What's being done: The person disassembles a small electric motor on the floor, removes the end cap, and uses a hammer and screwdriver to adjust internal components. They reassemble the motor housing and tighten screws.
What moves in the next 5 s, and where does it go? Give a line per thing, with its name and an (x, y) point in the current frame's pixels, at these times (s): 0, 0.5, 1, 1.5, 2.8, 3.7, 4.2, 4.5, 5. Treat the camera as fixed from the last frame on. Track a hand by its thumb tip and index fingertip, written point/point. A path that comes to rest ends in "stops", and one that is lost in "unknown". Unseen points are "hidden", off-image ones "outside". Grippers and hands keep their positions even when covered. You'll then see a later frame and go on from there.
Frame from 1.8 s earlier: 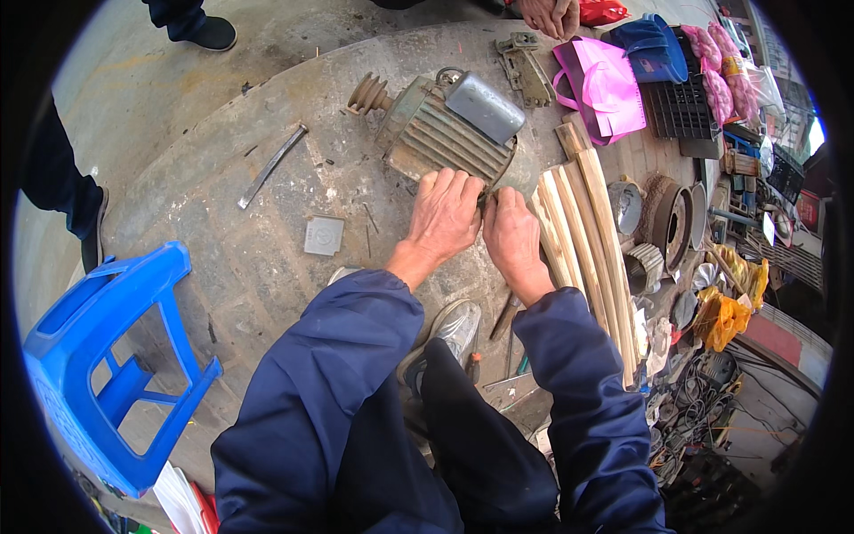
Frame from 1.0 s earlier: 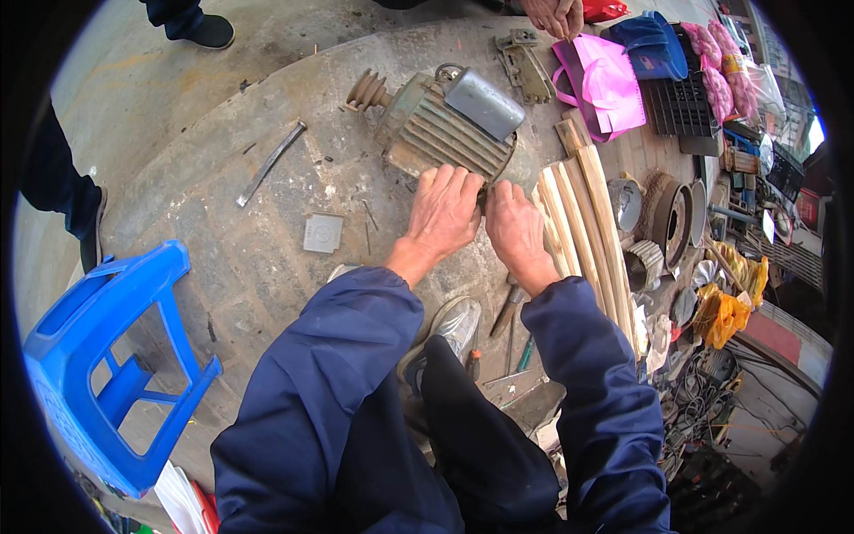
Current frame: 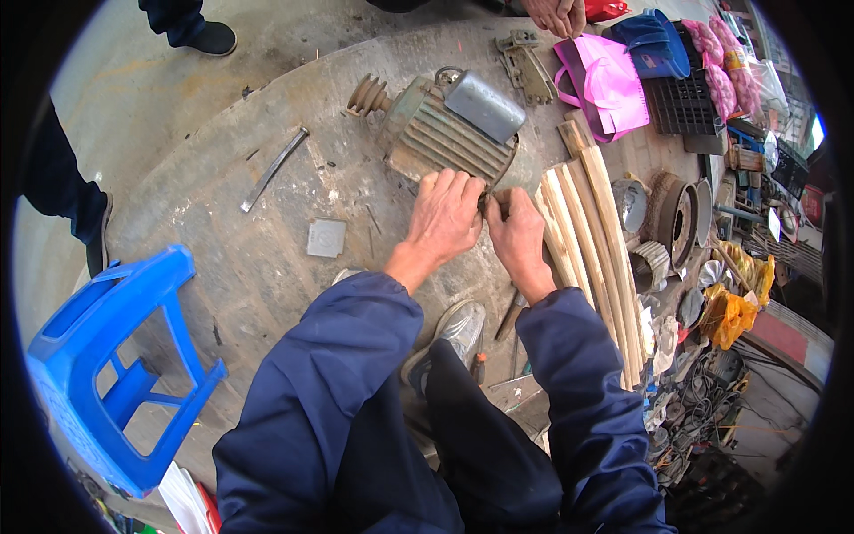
green ribbed electric motor: (444, 136) (445, 145) (416, 161) (398, 168) (399, 174) (448, 180) stops
left hand: (475, 210)/(480, 187) (388, 70)/(379, 73) (334, 144)/(335, 150) (316, 199)/(323, 211) (321, 204)/(321, 210) (469, 164)/(503, 120) stops
right hand: (489, 200)/(502, 200) (493, 232)/(490, 239) (508, 231)/(505, 236) (504, 196)/(502, 199) (489, 178)/(496, 177) stops

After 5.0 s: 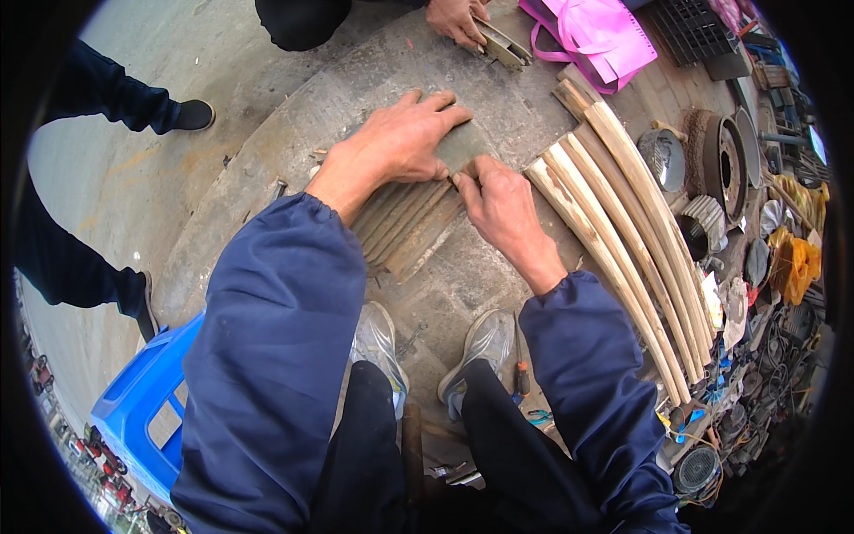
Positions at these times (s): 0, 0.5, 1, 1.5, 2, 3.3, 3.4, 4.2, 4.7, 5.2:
orange and black screwdriver: (523, 368) (523, 368) (523, 368) (523, 368) (522, 372) (619, 283) (619, 283) (656, 304) (621, 273) (643, 300)
right hand: (461, 177)/(475, 176) (457, 174)/(472, 176) (463, 181)/(474, 181) (497, 196)/(507, 202) (513, 379)/(525, 373) (573, 280)/(593, 260) (573, 281)/(593, 261) (587, 262)/(621, 249) (587, 248)/(617, 238) (589, 264)/(613, 255)

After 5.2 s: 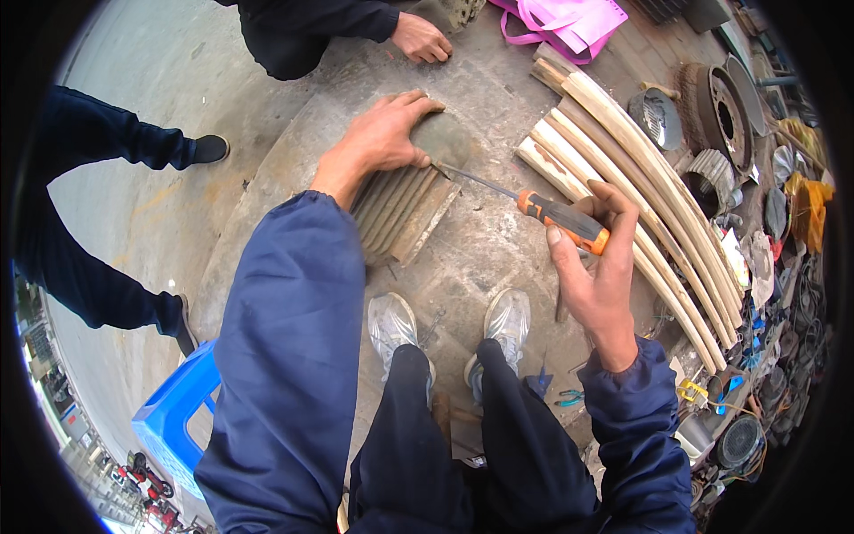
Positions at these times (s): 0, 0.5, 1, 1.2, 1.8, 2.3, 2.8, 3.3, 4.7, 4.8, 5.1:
right hand: (560, 217)/(586, 206) (555, 221)/(580, 195) (556, 207)/(586, 191) (556, 204)/(586, 193) (554, 223)/(582, 203) (559, 206)/(586, 182) (560, 203)/(590, 191) (553, 211)/(592, 179) (557, 207)/(593, 184) (567, 200)/(599, 192) (564, 200)/(593, 189)

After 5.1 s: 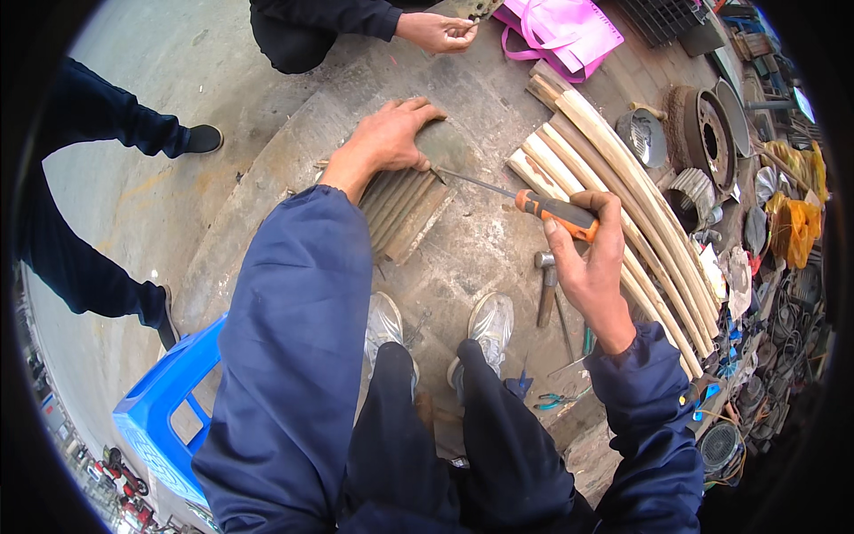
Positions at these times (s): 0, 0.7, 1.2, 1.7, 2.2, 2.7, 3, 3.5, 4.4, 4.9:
green ribbed electric motor: (394, 192) (394, 192) (394, 192) (394, 192) (394, 192) (394, 192) (394, 192) (385, 188) (391, 199) (436, 226)
orange and black screwdriver: (530, 202) (533, 202) (517, 202) (512, 187) (534, 351) (527, 363) hidden hidden hidden hidden
left hand: (419, 167)/(441, 113) (419, 163)/(441, 113) (419, 165)/(441, 114) (414, 165)/(438, 113) (489, 242)/(532, 189) (534, 413)/(597, 383) (469, 323)/(504, 288) (316, 178)/(332, 182) (310, 180)/(333, 184) (352, 231)/(363, 224)
right hand: (556, 208)/(583, 200) (557, 201)/(550, 215) (527, 206)/(532, 203) (526, 188)/(529, 170) (531, 362)/(538, 353) (529, 341)/(540, 331) (448, 236)/(450, 215) (407, 214)/(420, 191) (418, 226)/(440, 203) (500, 239)/(475, 240)

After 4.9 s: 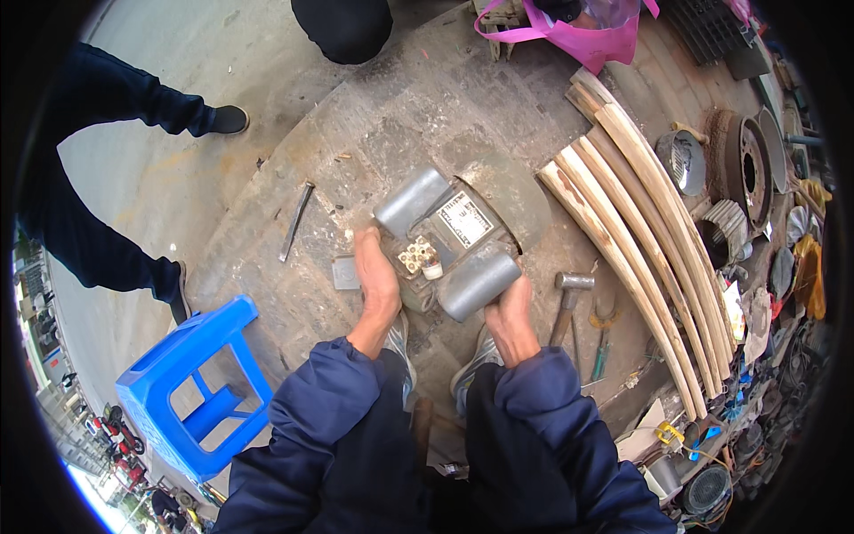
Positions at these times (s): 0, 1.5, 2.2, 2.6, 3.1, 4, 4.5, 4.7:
green ribbed electric motor: (456, 234) (440, 213) (456, 221) (464, 232) (468, 255) (472, 260) stops
left hand: (367, 231)/(381, 224) (410, 158)/(404, 174) (426, 196)/(410, 186) (443, 219)/(422, 201) (456, 254)/(438, 226) (480, 219)/(483, 183) (494, 212)/(487, 186) (496, 213)/(490, 187)
right hand: (521, 255)/(496, 253) (514, 216)/(482, 208) (566, 223)/(517, 228) (567, 237)/(524, 234) (562, 255)/(539, 238) (505, 231)/(540, 192) stops

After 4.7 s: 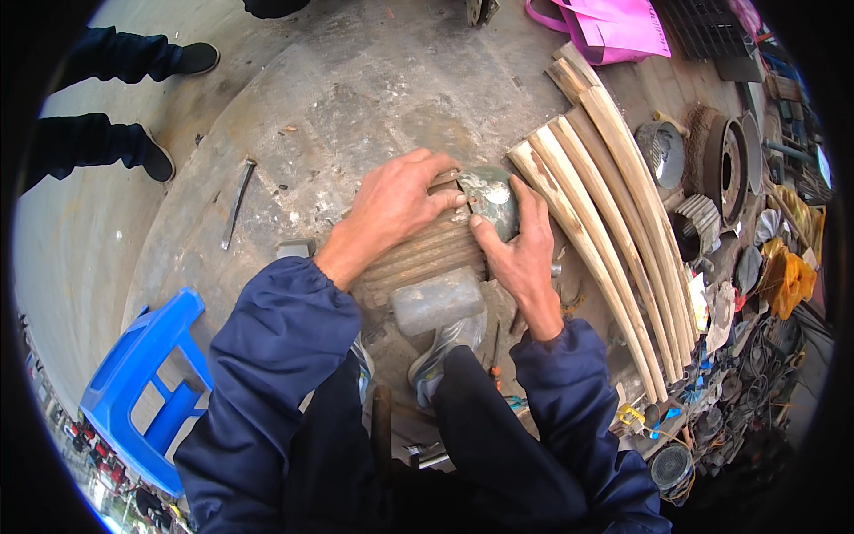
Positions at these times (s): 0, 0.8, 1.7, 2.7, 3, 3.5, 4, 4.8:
green ribbed electric motor: (431, 248) (435, 243) (430, 243) (435, 198) (434, 196) (419, 193) (413, 193) (408, 187)
left hand: (461, 201)/(455, 169) (327, 238)/(322, 217) (331, 244)/(342, 246) (350, 132)/(351, 160) (338, 118)/(336, 145) (324, 120)/(330, 147) (355, 260)/(351, 258) (368, 256)/(362, 248)
right hand: (478, 219)/(517, 176) (547, 256)/(520, 249) (482, 219)/(527, 171) (517, 203)/(540, 192) (496, 196)/(537, 185) (494, 195)/(534, 183) (483, 198)/(531, 180) (473, 214)/(525, 185)

